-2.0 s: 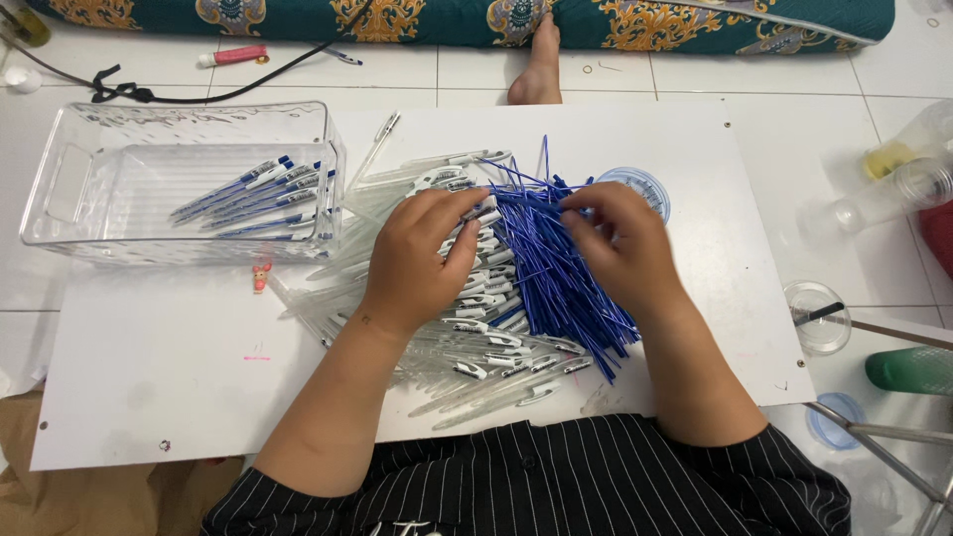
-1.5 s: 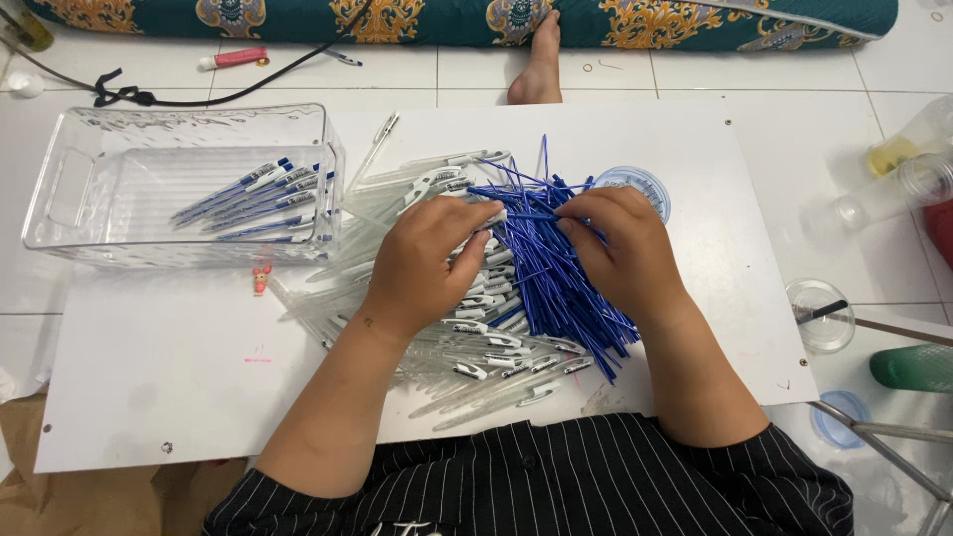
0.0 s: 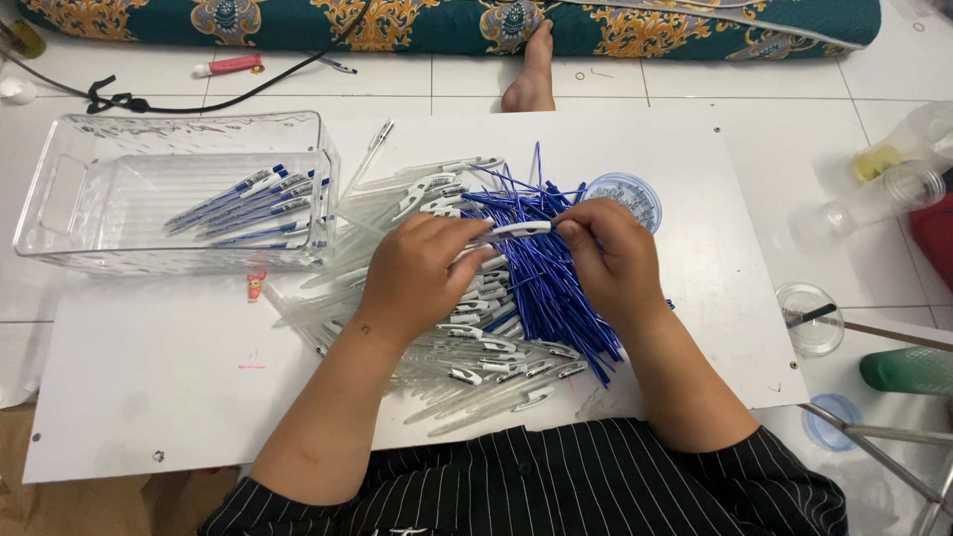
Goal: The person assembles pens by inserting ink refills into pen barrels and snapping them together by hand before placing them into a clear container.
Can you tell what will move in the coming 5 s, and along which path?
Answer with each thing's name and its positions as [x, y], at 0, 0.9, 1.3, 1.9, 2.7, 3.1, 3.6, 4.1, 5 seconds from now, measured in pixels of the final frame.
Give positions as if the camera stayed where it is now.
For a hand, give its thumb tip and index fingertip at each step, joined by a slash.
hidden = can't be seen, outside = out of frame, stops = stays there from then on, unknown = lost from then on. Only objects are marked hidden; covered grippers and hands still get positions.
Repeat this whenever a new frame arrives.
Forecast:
clear pen barrel with white clip: [499, 234] [255, 140] [274, 193] stops
blue pen plunger: [552, 226] [266, 101] [283, 152] stops
clear pen barrel with white clip: hidden hidden hidden [442, 230] [455, 219] [486, 237] [502, 252] [506, 256] [445, 201]
left hand: [487, 255]/[491, 224] [277, 167]/[246, 167] [395, 239]/[412, 228] [431, 235]/[444, 225] [451, 224]/[463, 207] [482, 240]/[501, 220] [497, 256]/[516, 238] [503, 259]/[514, 243] [445, 211]/[443, 188]
right hand: [566, 218]/[558, 222] [650, 171]/[657, 169] [664, 169]/[665, 178] [626, 216]/[630, 206] [631, 183]/[632, 177] [604, 200]/[589, 194] [545, 249]/[544, 237] [531, 257]/[534, 243] [533, 262]/[536, 256]

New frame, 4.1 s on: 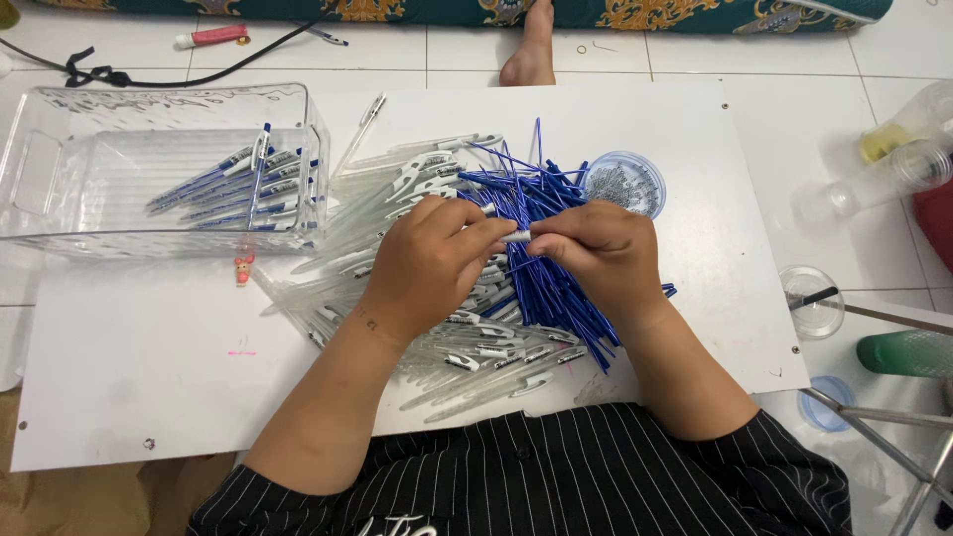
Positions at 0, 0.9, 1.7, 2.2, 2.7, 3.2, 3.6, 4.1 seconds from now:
clear pen barrel with white clip: [503, 238] [439, 181] [468, 199] [497, 226] [440, 185] [484, 210] [485, 215] [484, 222]
blue ink refill: hidden [535, 247] [553, 189] [544, 223] hidden hidden hidden hidden
blue pen plunger: hidden hidden hidden hidden [590, 219] [578, 202] [547, 209] [544, 215]
left hand: [501, 242]/[512, 225] [440, 190]/[437, 166] [459, 209]/[482, 187] [489, 232]/[505, 212] [449, 200]/[449, 157] [478, 225]/[491, 199] [481, 227]/[495, 201] [479, 234]/[494, 211]
right hand: [529, 239]/[533, 224] [532, 245]/[535, 238] [621, 177]/[609, 179] [555, 224]/[554, 205] [556, 213]/[561, 211] [568, 207]/[567, 193] [571, 209]/[558, 201] [569, 208]/[560, 205]

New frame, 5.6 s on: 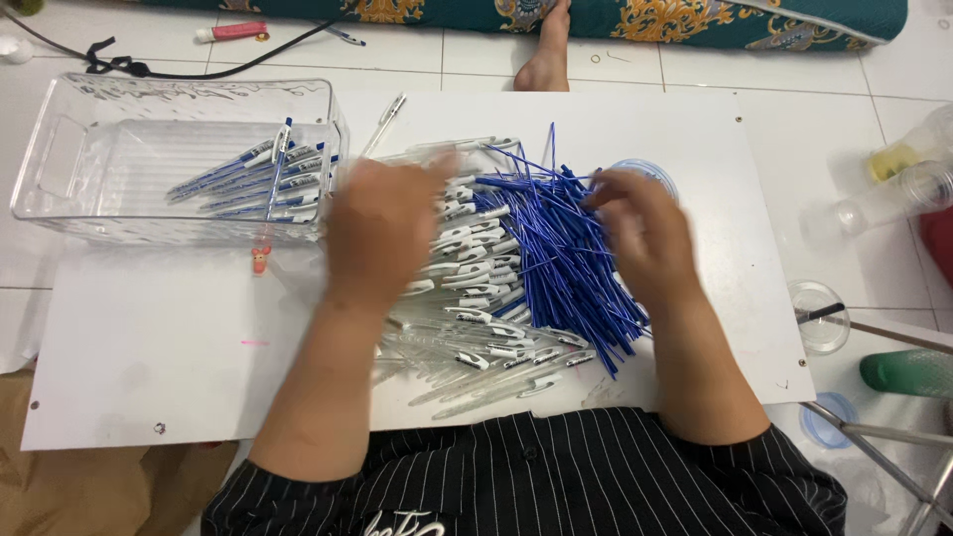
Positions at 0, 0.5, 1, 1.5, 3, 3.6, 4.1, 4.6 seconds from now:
clear pen barrel with white clip: hidden hidden [441, 211] [473, 203] [513, 242] [517, 252] [483, 209] [478, 205]
blue ink refill: hidden hidden hidden hidden hidden hidden [548, 147] [539, 184]
left hand: [431, 186]/[447, 161] [380, 174]/[393, 160] [433, 220]/[437, 209] [478, 210]/[482, 195] [515, 247]/[524, 227] [523, 259]/[529, 244] [489, 218]/[493, 198] [484, 216]/[486, 193]
right hand: [602, 202]/[590, 187] [682, 161]/[675, 164] [651, 192]/[652, 179] [645, 189]/[643, 180] [540, 242]/[530, 235] [531, 249]/[545, 221] [541, 164]/[539, 152] [562, 178]/[560, 163]

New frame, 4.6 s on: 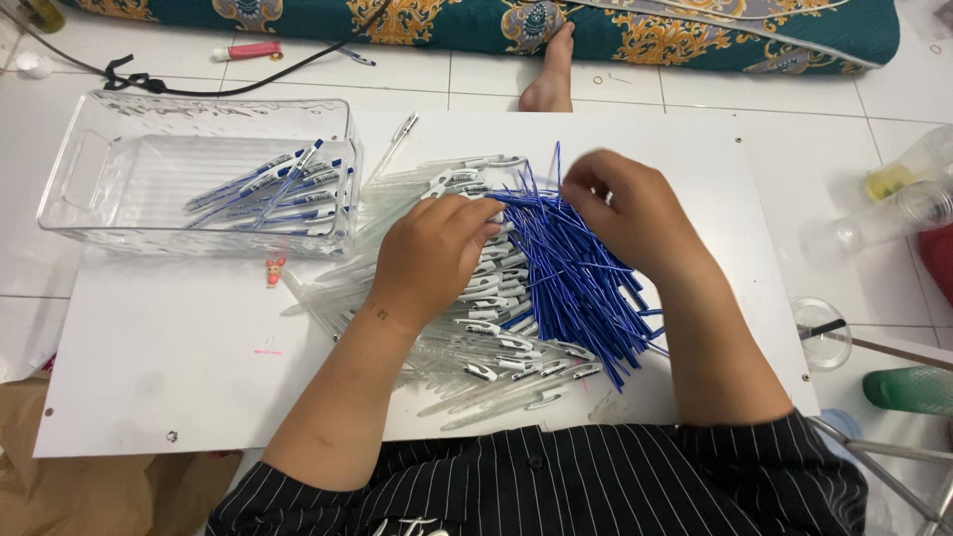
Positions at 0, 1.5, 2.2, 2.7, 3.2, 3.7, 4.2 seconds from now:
clear pen barrel with white clip: [490, 217] [508, 228] [516, 236] [517, 237] [511, 251] [502, 239] [504, 238]
blue pen plunger: hidden [579, 199] [583, 192] [543, 235] hidden hidden hidden
left hand: [496, 228]/[498, 207] [511, 236]/[520, 213] [514, 241]/[528, 223] [514, 246]/[538, 218] [502, 262]/[535, 209] [504, 252]/[521, 192] [508, 250]/[528, 199]
right hand: [571, 193]/[569, 179] [581, 209]/[581, 194] [581, 200]/[582, 185] [544, 239]/[541, 226] [534, 245]/[533, 235] [551, 234]/[545, 229] [555, 222]/[537, 250]

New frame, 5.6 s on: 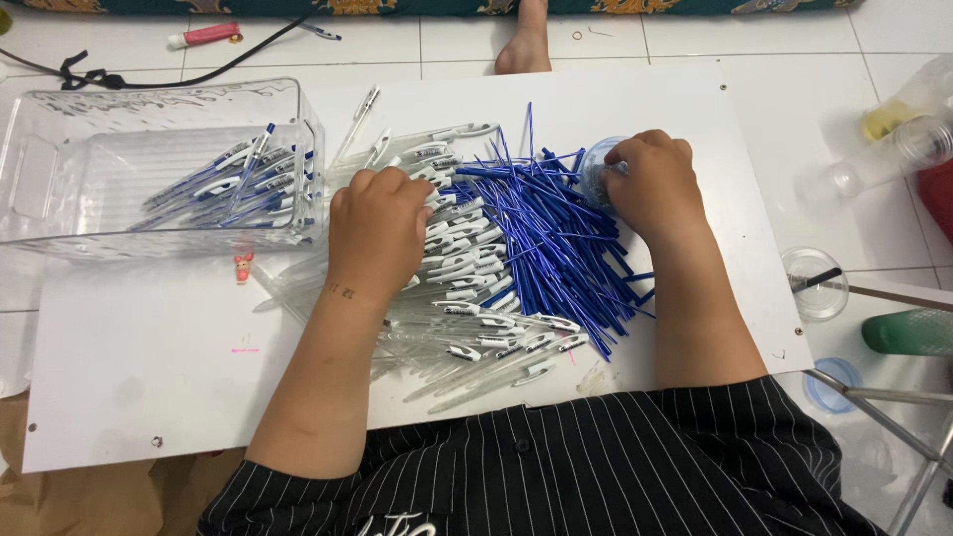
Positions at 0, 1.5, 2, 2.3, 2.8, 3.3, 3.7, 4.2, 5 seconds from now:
clear pen barrel with white clip: [432, 198] [482, 217] [482, 221] [485, 220] [456, 189] [443, 183] [466, 207] [482, 218] [451, 194]
blue ink refill: hidden hidden hidden hidden [528, 218] [571, 173] [561, 176] [535, 203] hidden
left hand: [422, 211]/[427, 192] [478, 225]/[490, 200] [480, 227]/[490, 203] [487, 230]/[489, 206] [455, 193]/[468, 169] [434, 185]/[461, 168] [456, 201]/[486, 194] [475, 216]/[497, 208] [449, 203]/[466, 175]
right hand: [612, 175]/[614, 160] [507, 204]/[507, 202] [501, 210]/[503, 208] [498, 213]/[505, 214] [531, 219]/[530, 204] [621, 142]/[617, 142] [645, 136]/[634, 144] [567, 187]/[566, 177] [524, 182]/[517, 167]

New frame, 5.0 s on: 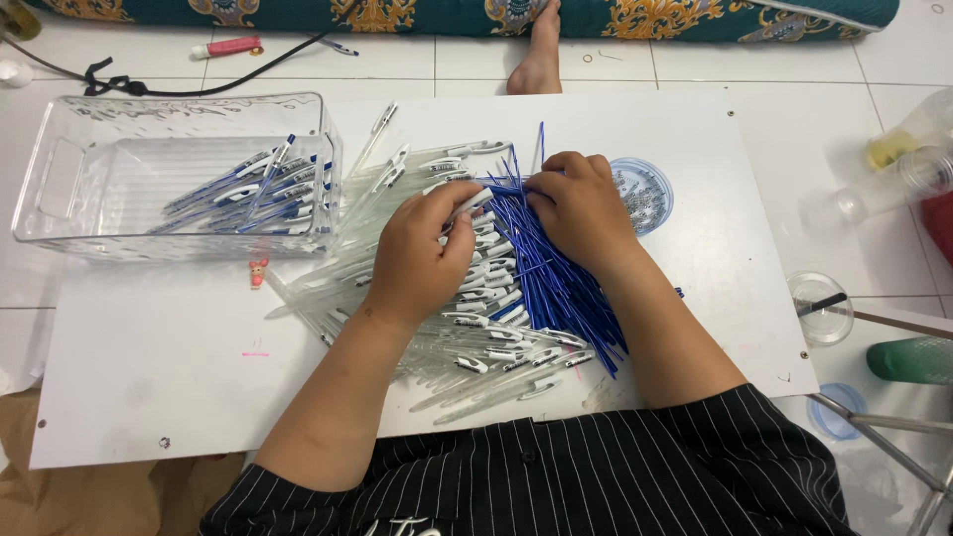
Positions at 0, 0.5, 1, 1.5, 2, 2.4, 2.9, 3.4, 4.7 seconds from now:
clear pen barrel with white clip: [466, 207] [472, 210] [488, 222] [484, 239] [484, 224] [495, 241] [489, 250] [493, 226] [501, 223]
blue pen plunger: [514, 186] [550, 184] [547, 208] [524, 227] [522, 220] [544, 231] [538, 241] [553, 208] hidden
left hand: [463, 215]/[481, 189] [466, 219]/[488, 194] [490, 228]/[511, 199] [507, 246]/[513, 232] [488, 236]/[501, 197] [490, 255]/[513, 203] [503, 268]/[513, 190] [491, 244]/[495, 222] [493, 239]/[496, 228]
right hand: [535, 197]/[528, 183] [545, 183]/[545, 175] [584, 178]/[582, 183] [515, 241]/[512, 223] [540, 224]/[528, 209] [539, 232]/[531, 209] [525, 245]/[521, 229] [569, 191]/[569, 193] [560, 195]/[554, 213]

